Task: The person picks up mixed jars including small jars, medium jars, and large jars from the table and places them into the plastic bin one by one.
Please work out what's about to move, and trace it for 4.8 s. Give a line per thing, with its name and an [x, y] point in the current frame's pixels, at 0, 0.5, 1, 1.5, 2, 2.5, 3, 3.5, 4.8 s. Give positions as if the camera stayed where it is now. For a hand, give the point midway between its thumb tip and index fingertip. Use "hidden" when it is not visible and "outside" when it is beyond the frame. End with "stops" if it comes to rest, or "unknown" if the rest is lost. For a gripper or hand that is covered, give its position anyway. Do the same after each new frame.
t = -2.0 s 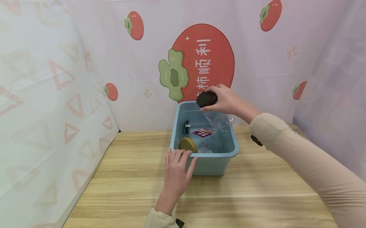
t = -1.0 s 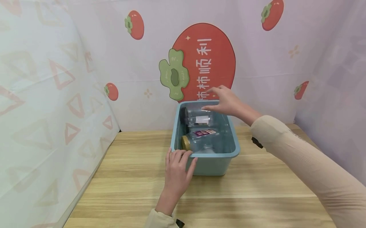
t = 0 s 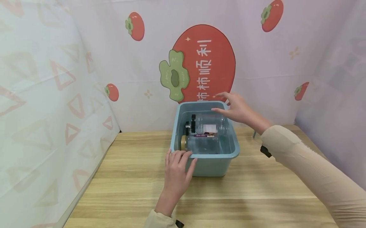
right hand: [216, 104] [219, 103] [226, 103] [234, 105] [240, 108] [246, 110] [250, 112] [253, 113] [263, 119]

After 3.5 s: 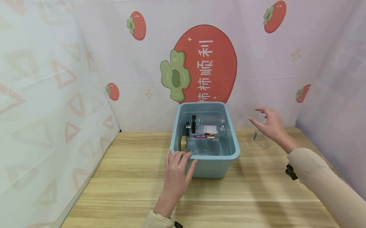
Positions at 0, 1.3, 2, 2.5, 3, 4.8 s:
right hand: [254, 114] [264, 121] [267, 125] [270, 127] [269, 127] [266, 129]

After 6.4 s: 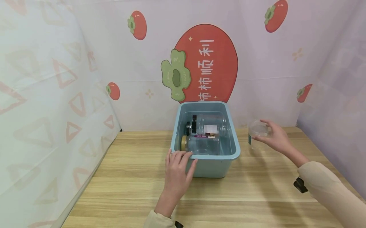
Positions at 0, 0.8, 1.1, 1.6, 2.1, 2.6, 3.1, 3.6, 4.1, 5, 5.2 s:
clear jar with transparent lid and teal label: [259, 136] [258, 132] [258, 130] [257, 127] [257, 124] [256, 122] [254, 120] [250, 118] [247, 116] [235, 119] [233, 120]
right hand: [259, 129] [257, 126] [256, 123] [256, 120] [257, 117] [256, 114] [252, 111] [248, 109] [243, 108] [230, 111] [227, 112]

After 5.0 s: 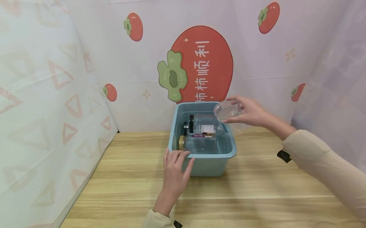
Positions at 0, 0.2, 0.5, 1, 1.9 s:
clear jar with transparent lid and teal label: [231, 118] [228, 119] [226, 121] [220, 125] [215, 130]
right hand: [226, 110] [223, 111] [220, 113] [213, 119] [207, 124]

